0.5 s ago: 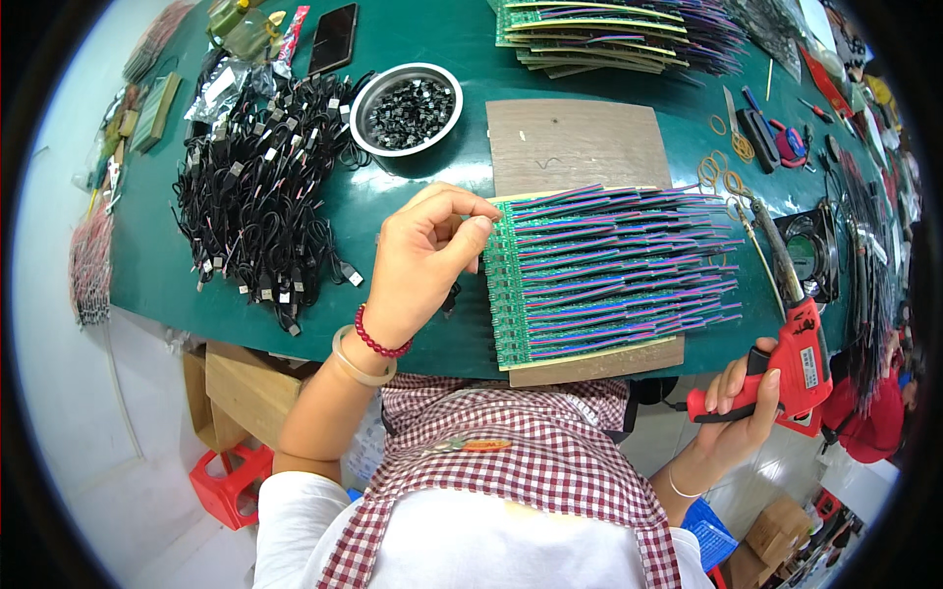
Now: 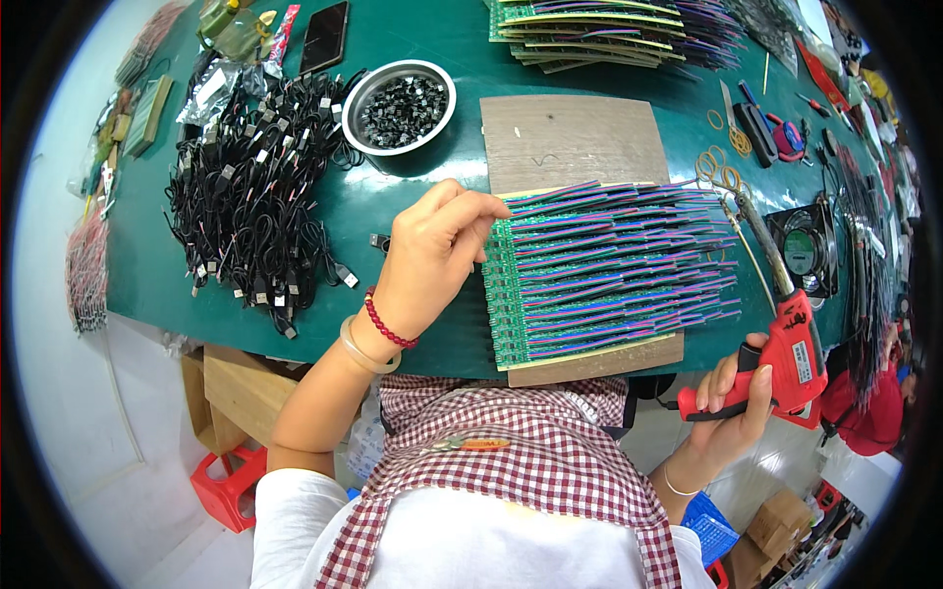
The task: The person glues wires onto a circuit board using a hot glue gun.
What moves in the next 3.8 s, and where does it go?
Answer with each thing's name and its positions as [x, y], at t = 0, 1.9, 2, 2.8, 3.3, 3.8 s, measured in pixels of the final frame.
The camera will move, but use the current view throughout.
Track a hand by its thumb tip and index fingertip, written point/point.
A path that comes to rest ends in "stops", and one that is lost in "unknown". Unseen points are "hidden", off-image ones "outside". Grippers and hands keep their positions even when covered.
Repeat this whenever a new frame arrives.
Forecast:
red soldering gun: [791, 345] [672, 318] stops
left hand: [487, 217]/[501, 214] [481, 238]/[503, 225] [480, 238]/[504, 224] [477, 230]/[495, 218] [477, 222]/[483, 212] [483, 223]/[483, 215]
right hand: [771, 368]/[757, 332] [646, 364]/[642, 339] stops

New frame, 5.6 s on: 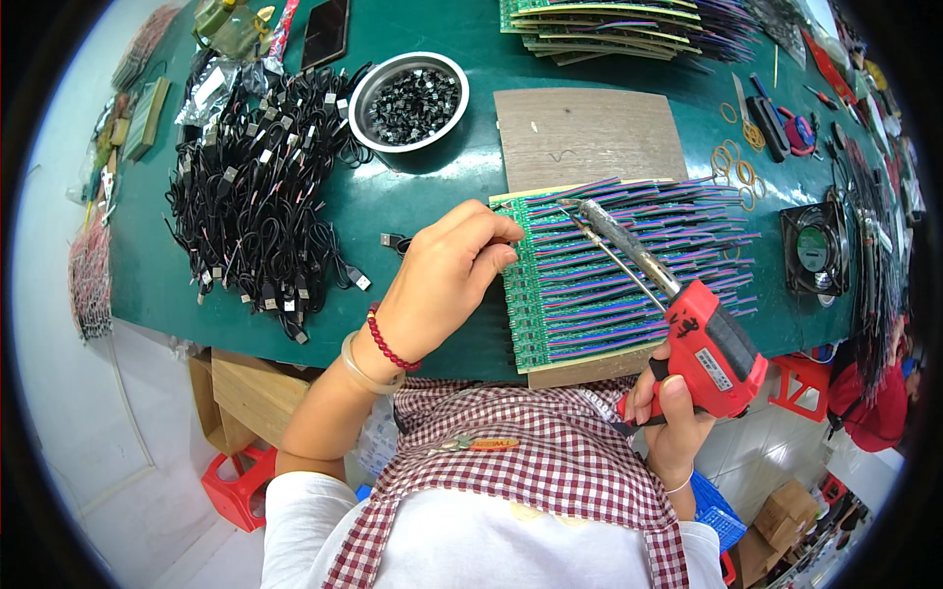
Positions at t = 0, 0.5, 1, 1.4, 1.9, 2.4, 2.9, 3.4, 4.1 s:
red soldering gun: [701, 328] [691, 324] [664, 325] [659, 321] [643, 317] [638, 326] [637, 330] [661, 329] [658, 335]
left hand: [507, 250]/[511, 237] [503, 237]/[505, 223] [502, 236]/[505, 225] [499, 227]/[502, 216] [503, 226]/[505, 218] [502, 228]/[505, 219] [503, 228]/[507, 218] [503, 227]/[506, 219] [502, 222]/[502, 212]
right hand: [673, 376]/[663, 348] [664, 371]/[657, 344] [641, 373]/[637, 348] [626, 380]/[630, 350] [614, 378]/[618, 352] [607, 385]/[613, 358] [605, 387]/[611, 364] [626, 380]/[627, 354] [633, 382]/[633, 354]

